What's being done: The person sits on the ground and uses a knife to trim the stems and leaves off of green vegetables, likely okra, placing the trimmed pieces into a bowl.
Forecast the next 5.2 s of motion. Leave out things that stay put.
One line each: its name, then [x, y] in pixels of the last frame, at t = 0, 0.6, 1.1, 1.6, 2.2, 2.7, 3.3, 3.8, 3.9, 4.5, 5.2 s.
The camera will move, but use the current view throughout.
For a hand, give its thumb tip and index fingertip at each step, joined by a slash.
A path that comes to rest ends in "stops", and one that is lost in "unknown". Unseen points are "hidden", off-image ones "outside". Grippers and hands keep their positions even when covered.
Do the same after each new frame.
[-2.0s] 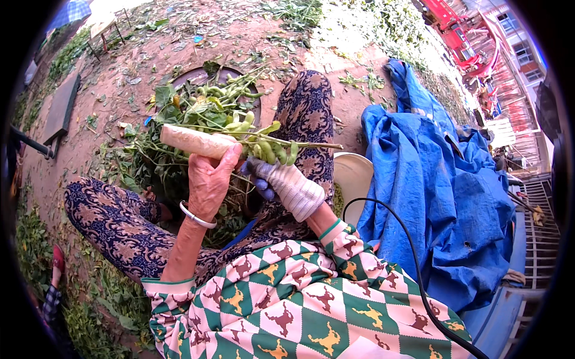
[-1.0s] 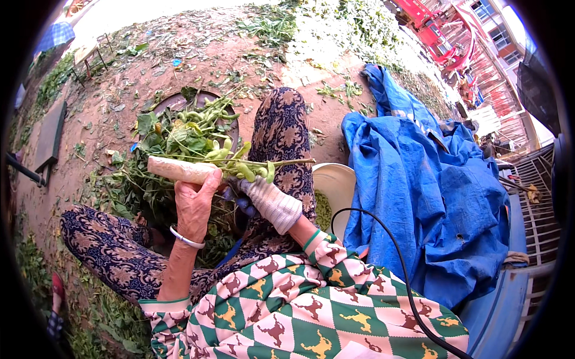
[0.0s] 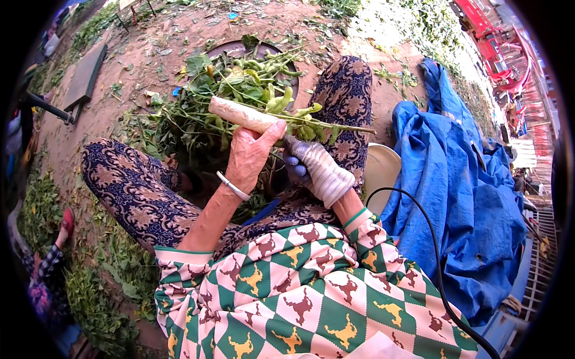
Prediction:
rolled flatbread: [245, 116] [251, 113] [252, 112] [243, 106] [240, 109] [213, 101] [219, 108] [256, 124] [256, 124] [265, 130] [276, 119]
soybean stalk with pods: [280, 115] [283, 114] [283, 117] [278, 115] [278, 116] [271, 105] [274, 111] [279, 114] [279, 118] [281, 121] [265, 117]
left hand: [283, 126]/[283, 121] [287, 126]/[283, 122] [287, 127]/[284, 123] [278, 123]/[280, 122] [277, 121]/[280, 123] [251, 106]/[256, 107] [264, 115]/[264, 111] [295, 139]/[293, 133] [294, 142]/[293, 134] [303, 143]/[302, 136] [303, 137]/[298, 134]
right hand: [288, 139]/[285, 148] [279, 148]/[286, 135] [287, 145]/[282, 145] [294, 137]/[283, 137] [295, 149]/[282, 152] [322, 135]/[312, 135] [301, 143]/[298, 137] [301, 144]/[299, 145] [301, 144]/[300, 145] [297, 152]/[299, 150] [303, 147]/[296, 147]

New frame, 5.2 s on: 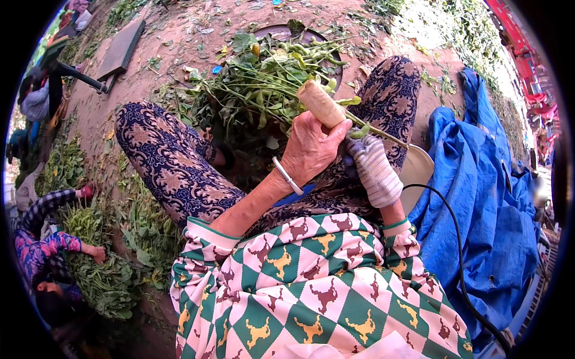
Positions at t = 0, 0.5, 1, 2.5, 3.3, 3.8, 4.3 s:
rolled flatbread: [322, 104] [311, 106] [289, 88] [263, 150] [209, 168] [109, 149] hidden
soybean stalk with pods: [310, 101] [323, 105] [312, 110] [278, 156] [227, 168] [130, 166] hidden
soybean stalk with pods: hidden hidden hidden hidden [276, 81] [249, 91] [254, 98]
left hand: [347, 125]/[342, 121] [340, 129]/[337, 123] [297, 111]/[296, 100] [257, 151]/[257, 139] [196, 169]/[200, 165] [108, 172]/[101, 169] [132, 210]/[127, 208]
right hand: [345, 136]/[337, 136] [348, 133]/[335, 139] [344, 142]/[330, 147] [431, 105]/[418, 100] [318, 81]/[320, 77] [308, 80]/[311, 79] [312, 80]/[315, 79]

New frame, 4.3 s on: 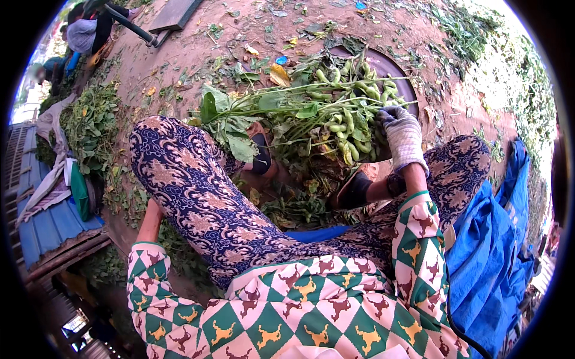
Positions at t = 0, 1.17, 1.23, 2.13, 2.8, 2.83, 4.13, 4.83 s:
rolled flatbread: hidden [102, 105] [125, 79] [329, 115] [331, 105] [329, 102] [334, 104] [360, 124]
soybean stalk with pods: [319, 109] [333, 109] [337, 108] [359, 126] [362, 127] [363, 126] [363, 133] [372, 128]
left hand: [159, 172]/[154, 168] [135, 117]/[136, 112] [166, 80]/[165, 78] [363, 137]/[358, 131] [361, 128]/[359, 129] [361, 127]/[359, 128] [359, 132]/[357, 128] [389, 150]/[386, 144]
right hand: [382, 114]/[384, 113] [379, 118]/[383, 119] [382, 122]/[385, 123] [354, 150]/[360, 149] [364, 142]/[354, 151] [368, 141]/[354, 151] [398, 164]/[396, 163] [378, 169]/[376, 168]

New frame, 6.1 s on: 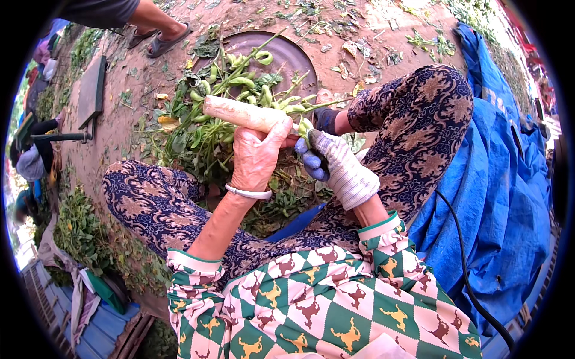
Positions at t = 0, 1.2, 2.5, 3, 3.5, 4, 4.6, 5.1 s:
rolled flatbread: [245, 115] [265, 103] [241, 128] [245, 129] [244, 129] [318, 84] [285, 123] [266, 124]
soybean stalk with pods: [265, 119] [266, 125] [270, 124] [274, 125] [275, 123] [270, 129] [267, 130] [274, 128]
left hand: [289, 121]/[290, 120] [290, 122]/[286, 116] [279, 131]/[277, 126] [278, 130]/[278, 128] [279, 134]/[276, 127] [320, 112]/[311, 109] [311, 140]/[307, 128] [303, 134]/[302, 130]
right hand: [311, 129]/[298, 148] [302, 137]/[297, 145] [286, 144]/[293, 143] [283, 143]/[290, 151] [284, 132]/[278, 144] [280, 144]/[281, 151] [328, 121]/[311, 148] [312, 146]/[314, 150]

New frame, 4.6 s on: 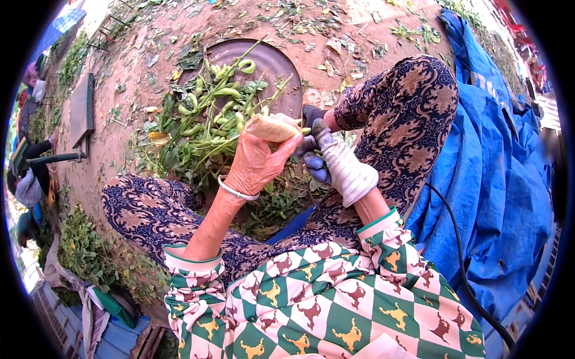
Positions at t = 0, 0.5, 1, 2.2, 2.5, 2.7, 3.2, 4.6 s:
rolled flatbread: [272, 128] [254, 131] [252, 131] [225, 105] [267, 98] [264, 102] [256, 89] [224, 78]
soybean stalk with pods: [256, 136] [262, 133] [264, 131] [256, 142] [260, 143] [261, 145] [253, 135] [228, 124]
left hand: [298, 142]/[294, 131] [290, 138]/[290, 133] [292, 138]/[289, 134] [271, 118]/[271, 115] [302, 124]/[296, 126] [300, 127]/[296, 127] [294, 110]/[293, 115] [260, 82]/[260, 90]
right hand: [314, 122]/[301, 150] [301, 147]/[304, 151] [292, 154]/[307, 148] [294, 148]/[296, 147] [292, 149]/[290, 150] [292, 154]/[290, 155] [299, 137]/[301, 146] [308, 119]/[299, 109]

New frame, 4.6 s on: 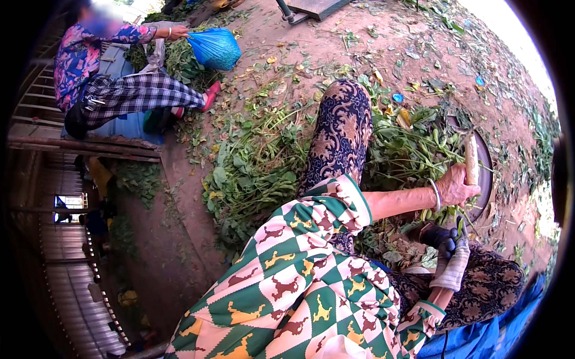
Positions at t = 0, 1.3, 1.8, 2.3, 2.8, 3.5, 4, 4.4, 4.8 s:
rolled flatbread: [471, 162] [470, 226] [463, 182] [470, 184] [473, 192] [472, 191] [475, 196] [475, 192] [473, 180]
left hand: [478, 191]/[472, 192] [468, 231]/[465, 223] [469, 213]/[463, 209] [466, 215]/[459, 211] [464, 219]/[456, 213] [468, 219]/[460, 212] [468, 220]/[462, 212] [466, 220]/[459, 213] [469, 214]/[464, 208]
right hand: [461, 232]/[461, 220] [471, 231]/[465, 240] [461, 227]/[454, 226] [457, 223]/[454, 229] [452, 224]/[450, 228] [459, 224]/[452, 229] [464, 225]/[456, 225] [459, 225]/[451, 225] [467, 228]/[457, 223]

